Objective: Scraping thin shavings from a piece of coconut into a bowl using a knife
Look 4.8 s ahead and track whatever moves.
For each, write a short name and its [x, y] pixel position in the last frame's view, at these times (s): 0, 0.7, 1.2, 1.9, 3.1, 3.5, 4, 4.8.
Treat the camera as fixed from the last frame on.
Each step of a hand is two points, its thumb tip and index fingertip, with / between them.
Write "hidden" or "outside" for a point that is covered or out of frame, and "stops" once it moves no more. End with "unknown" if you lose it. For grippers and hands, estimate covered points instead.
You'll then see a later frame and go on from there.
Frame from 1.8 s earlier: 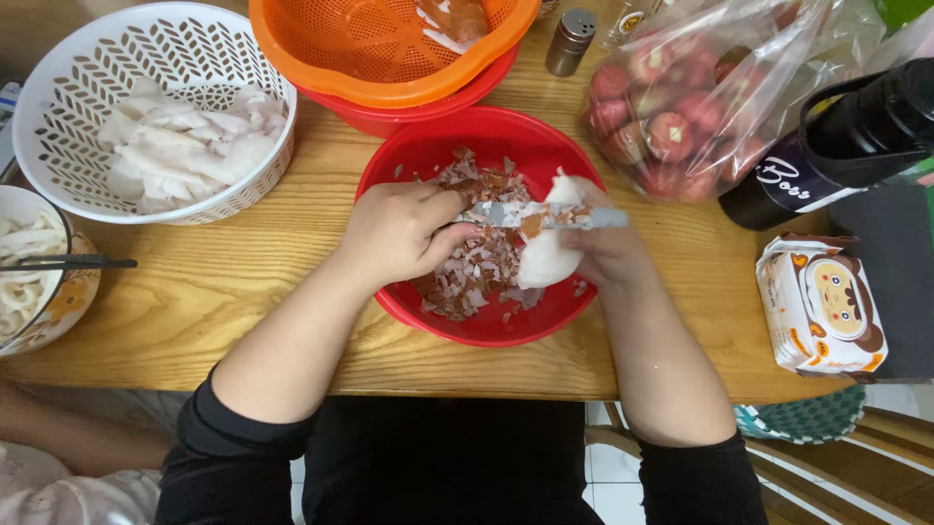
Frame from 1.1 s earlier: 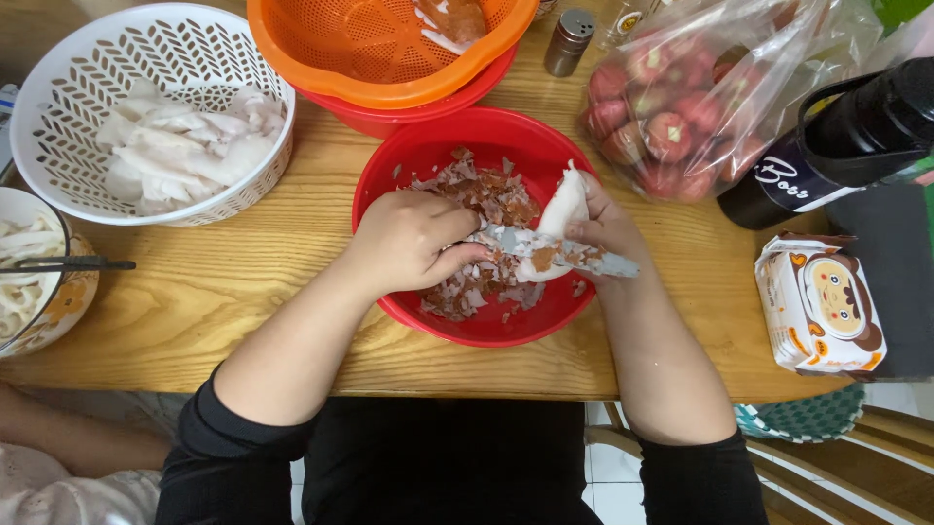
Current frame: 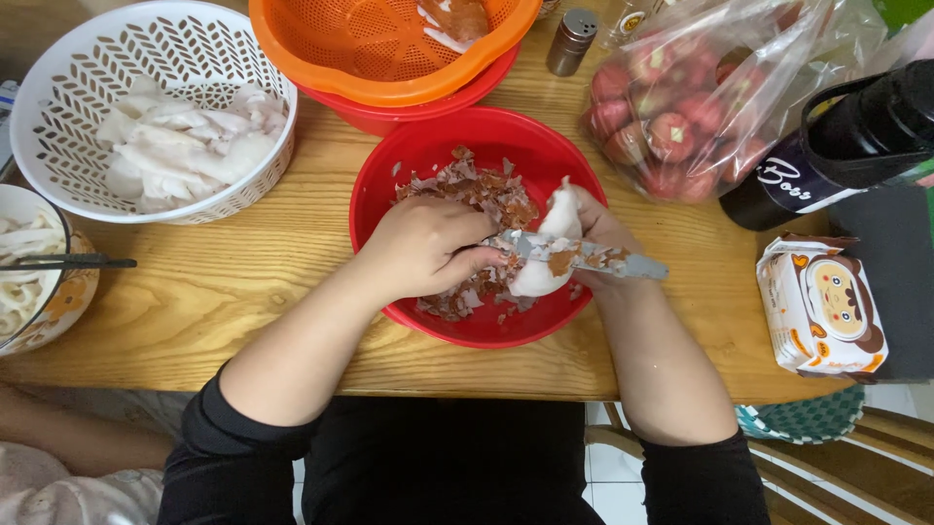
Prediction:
small knife with black handle: [555, 251] [536, 260] [540, 261] [530, 235] [507, 167] [498, 154] [510, 171] [518, 193]
peeled white coconut piece: [552, 242] [579, 249] [575, 253] [555, 270] [534, 241] [544, 188] [548, 186] [562, 156]
left hand: [505, 257]/[486, 242] [495, 260]/[474, 252] [499, 259]/[480, 250] [486, 243]/[472, 233] [469, 198]/[462, 204] [460, 186]/[456, 195] [472, 197]/[463, 193] [482, 211]/[472, 202]
right hand: [563, 254]/[552, 200] [593, 252]/[592, 215] [580, 255]/[575, 219] [566, 268]/[559, 223] [548, 239]/[538, 200] [578, 182]/[550, 142] [566, 191]/[548, 150] [545, 208]/[569, 162]

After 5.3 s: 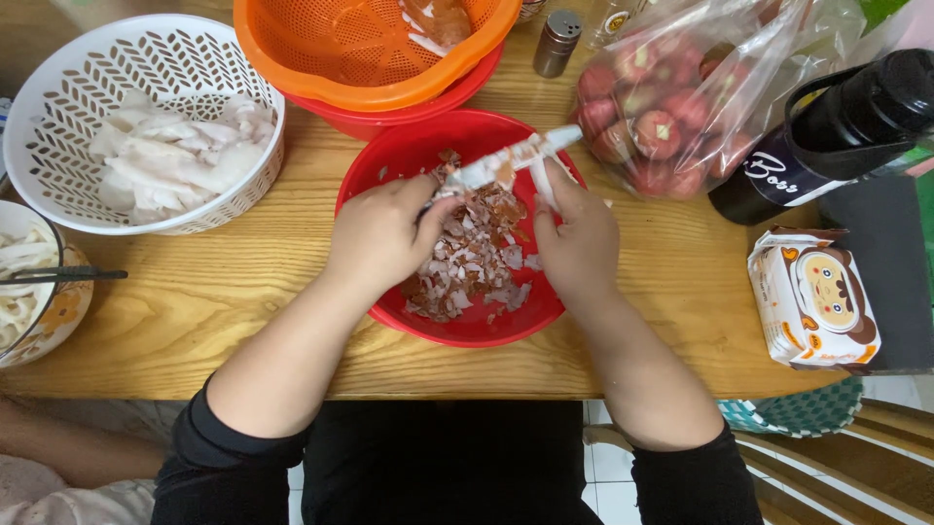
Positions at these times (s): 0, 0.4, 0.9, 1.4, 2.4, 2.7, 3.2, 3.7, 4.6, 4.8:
small knife with black handle: [489, 169] [490, 165] [439, 147] [446, 165] [457, 194] [430, 200] [449, 138] [390, 93] [420, 126] [494, 146]
peeled white coconut piece: [543, 181] [523, 187] [524, 177] [177, 111] [207, 136] stops
brown-skinned coconut piece: [436, 22] [436, 22] [436, 22] [436, 22] [436, 22] [436, 22] [436, 22] [415, 13] [517, 189] [518, 202]
left hand: [456, 205]/[438, 194] [452, 205]/[442, 192] [414, 183]/[404, 185] [406, 212]/[415, 222] [418, 233]/[411, 210] [406, 236]/[392, 219] [422, 181]/[421, 167] [381, 160]/[396, 148] [401, 173]/[412, 162] [460, 185]/[461, 166]
right hand: [545, 205]/[546, 164] [516, 217]/[523, 167] [507, 218]/[507, 168] [131, 84]/[85, 23] [482, 243]/[448, 198] [525, 230]/[515, 188] [489, 257]/[475, 230] [393, 35]/outside [552, 164]/[515, 169] [550, 196]/[520, 175]

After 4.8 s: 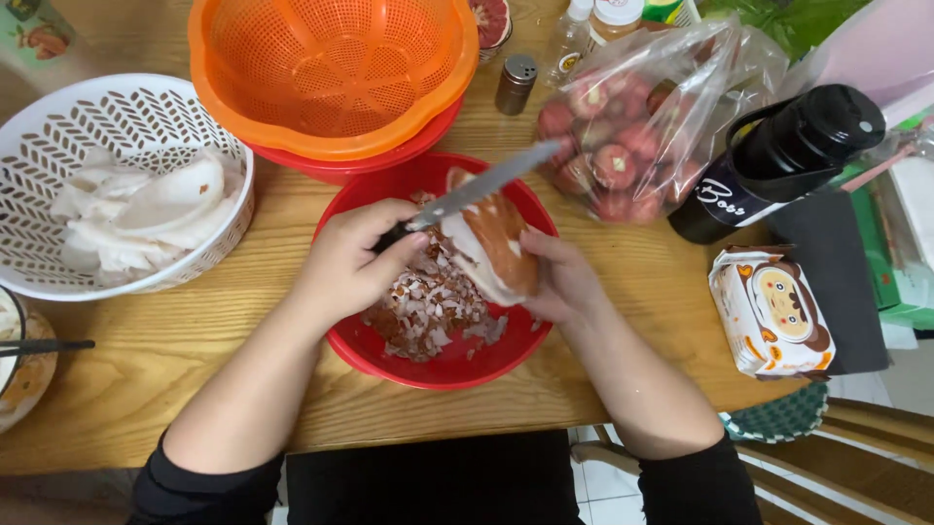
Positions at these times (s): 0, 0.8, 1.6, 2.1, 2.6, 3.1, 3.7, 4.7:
small knife with black handle: [460, 198] [490, 267] [497, 279] [502, 265] [487, 250] [484, 244] [491, 254] [484, 242]
brown-skinned coconut piece: [489, 238] [515, 231] [500, 246] [503, 244] [518, 237] [505, 241] [527, 232] [523, 235]
left hand: [429, 237]/[429, 219] [456, 285]/[444, 260] [459, 293]/[451, 269] [462, 283]/[451, 263] [449, 272]/[437, 252] [448, 268]/[434, 247] [455, 277]/[442, 255] [447, 269]/[435, 246]
right hand: [517, 236]/[488, 215] [556, 207]/[489, 206] [534, 219]/[475, 222] [533, 220]/[480, 224] [546, 207]/[500, 212] [525, 216]/[493, 238] [566, 207]/[511, 213] [551, 210]/[502, 220]

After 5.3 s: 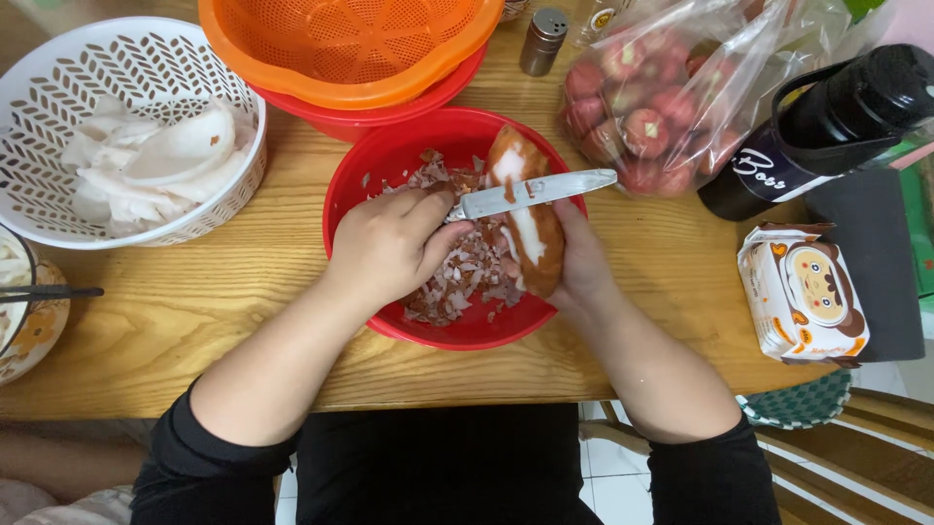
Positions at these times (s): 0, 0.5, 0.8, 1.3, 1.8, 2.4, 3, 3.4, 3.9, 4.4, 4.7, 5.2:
small knife with black handle: [508, 197] [497, 178] [506, 222] [509, 238] [508, 225] [508, 225] [510, 225] [509, 218] [512, 215] [510, 209] [507, 205] [504, 202]
brown-skinned coconut piece: [527, 211] [529, 207] [549, 196] [551, 193] [555, 190] [547, 192] [548, 192] [557, 187] [545, 194] [543, 195] [530, 203] [531, 203]
left hand: [466, 228]/[451, 203] [453, 218]/[439, 195] [471, 242]/[464, 216] [473, 253]/[466, 232] [473, 243]/[466, 220] [474, 242]/[467, 219] [477, 244]/[467, 222] [472, 240]/[459, 216] [473, 238]/[461, 213] [469, 233]/[454, 210] [466, 229]/[452, 207] [465, 228]/[451, 203]
right hand: [556, 185]/[506, 193] [559, 180]/[509, 189] [587, 169]/[528, 176] [586, 174]/[534, 171] [598, 166]/[536, 164] [581, 172]/[545, 162] [582, 173]/[548, 160] [602, 168]/[549, 156] [579, 181]/[551, 162] [576, 182]/[541, 171] [565, 186]/[533, 169] [562, 177]/[530, 177]

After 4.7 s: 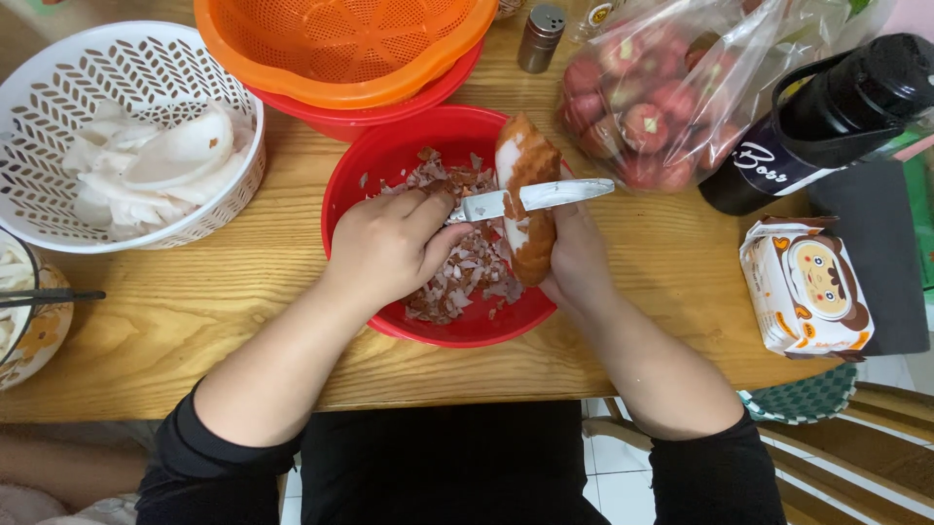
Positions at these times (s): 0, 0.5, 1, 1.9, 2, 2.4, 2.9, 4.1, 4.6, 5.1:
small knife with black handle: [505, 203] [502, 199] [492, 180] [504, 219] [504, 217] [504, 206] [501, 196] [485, 166] [492, 233] [487, 173]
left hand: [464, 227]/[450, 205] [463, 226]/[449, 202] [451, 219]/[436, 194] [468, 236]/[458, 213] [468, 236]/[461, 212] [464, 231]/[452, 208] [462, 226]/[447, 204] [449, 210]/[430, 185] [460, 234]/[466, 253] [447, 204]/[447, 205]
right hand: [563, 182]/[531, 166] [560, 174]/[528, 174] [566, 177]/[523, 174] [543, 173]/[514, 156] [538, 176]/[514, 155] [559, 172]/[530, 170] [569, 176]/[547, 161] [541, 182]/[520, 160] [566, 170]/[532, 156] [567, 174]/[538, 157]

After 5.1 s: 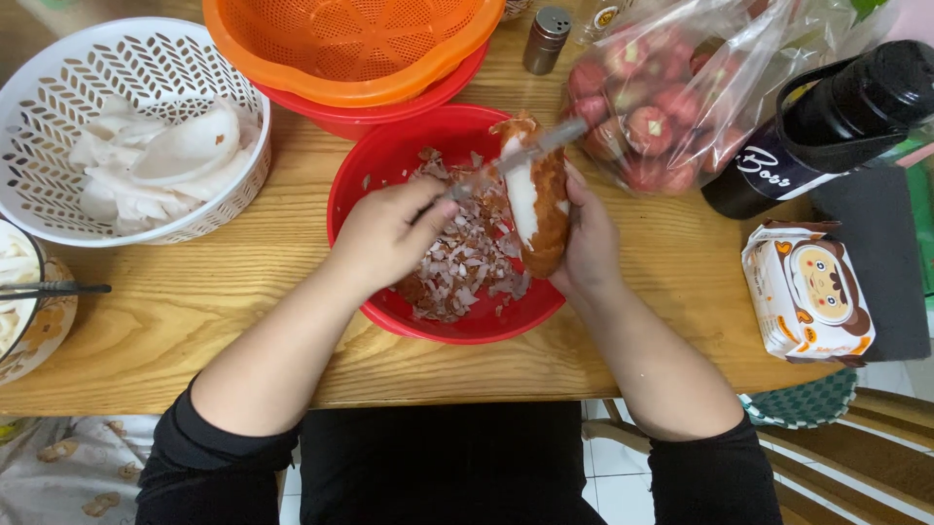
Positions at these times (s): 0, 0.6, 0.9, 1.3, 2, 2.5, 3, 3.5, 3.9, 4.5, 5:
small knife with black handle: [493, 172] [511, 232] [517, 238] [514, 224] [507, 211] [507, 203] [506, 195] [501, 186] [494, 180] stops
brown-skinned coconut piece: [536, 197] [543, 189] [522, 195] [531, 191] [541, 187] [532, 191] [523, 196] [529, 194] [527, 195] [541, 189] [514, 206]
left hand: [453, 202]/[452, 204] [478, 249]/[469, 226] [480, 251]/[473, 229] [477, 242]/[471, 220] [470, 232]/[458, 210] [470, 226]/[456, 204] [465, 222]/[451, 200] [463, 218]/[448, 198] [459, 213]/[442, 192] stops
right hand: [572, 175]/[544, 157] [579, 160]/[562, 136] [549, 176]/[535, 150] [558, 168]/[547, 144] [574, 166]/[563, 135] [563, 158]/[547, 139] [547, 185]/[548, 153] [558, 184]/[551, 147] [560, 186]/[554, 152] [573, 177]/[562, 146] [540, 196]/[525, 165]

